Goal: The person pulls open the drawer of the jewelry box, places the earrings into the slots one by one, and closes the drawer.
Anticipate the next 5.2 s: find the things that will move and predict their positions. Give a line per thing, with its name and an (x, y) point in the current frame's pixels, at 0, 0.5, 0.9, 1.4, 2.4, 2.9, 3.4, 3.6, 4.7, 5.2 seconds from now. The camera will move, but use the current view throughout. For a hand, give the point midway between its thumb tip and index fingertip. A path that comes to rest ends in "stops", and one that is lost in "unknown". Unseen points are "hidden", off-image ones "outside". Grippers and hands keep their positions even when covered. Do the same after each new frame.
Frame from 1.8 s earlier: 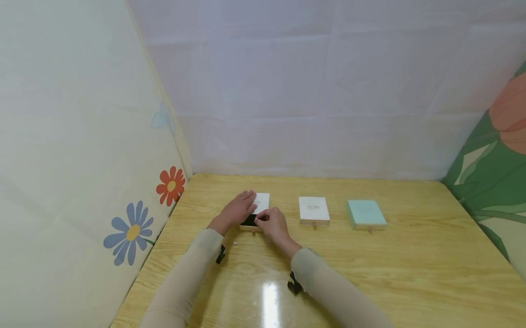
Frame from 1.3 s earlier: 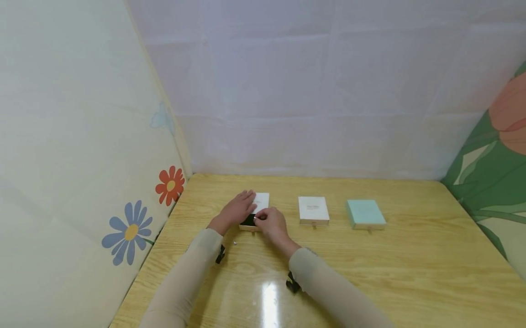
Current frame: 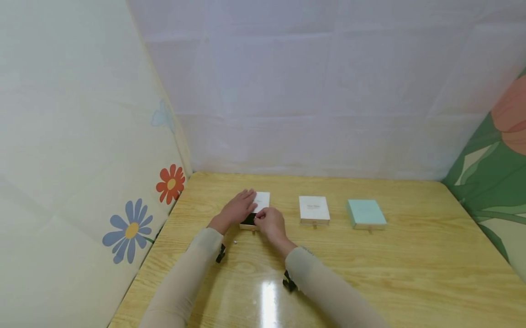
right hand: (259, 221) (258, 221) (259, 223) (259, 224) (261, 223) (261, 222) (261, 222) (261, 222) (257, 225) (245, 235)

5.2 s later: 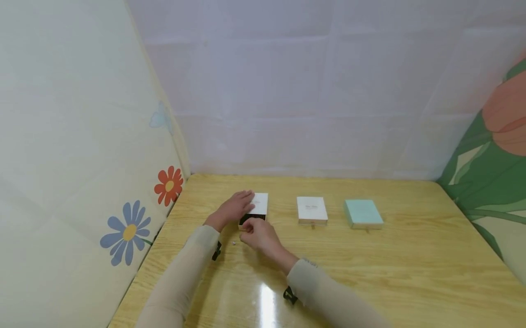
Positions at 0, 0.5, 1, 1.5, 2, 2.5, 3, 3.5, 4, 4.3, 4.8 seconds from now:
small silver earring: (234, 243) hidden hidden hidden hidden hidden (238, 235) (245, 221) (250, 216) stops
right hand: (245, 235) (238, 243) (239, 245) (237, 248) (239, 247) (243, 250) (240, 240) (249, 224) (253, 219) stops

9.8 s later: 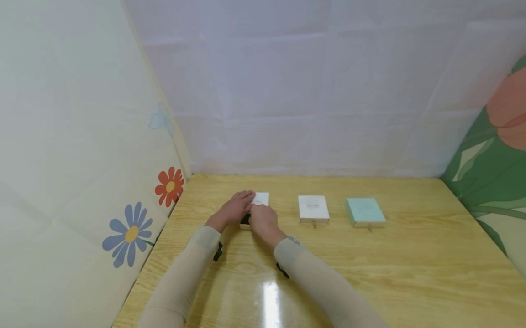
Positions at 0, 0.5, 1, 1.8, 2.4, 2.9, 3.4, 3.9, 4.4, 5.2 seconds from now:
black-lined jewelry box drawer: (246, 221) (246, 221) (246, 221) (246, 221) (253, 220) (253, 220) (254, 220) stops
right hand: (257, 221) (256, 220) (253, 228) (250, 235) (251, 233) (253, 233) (253, 233) (255, 228) (254, 226) (254, 223)

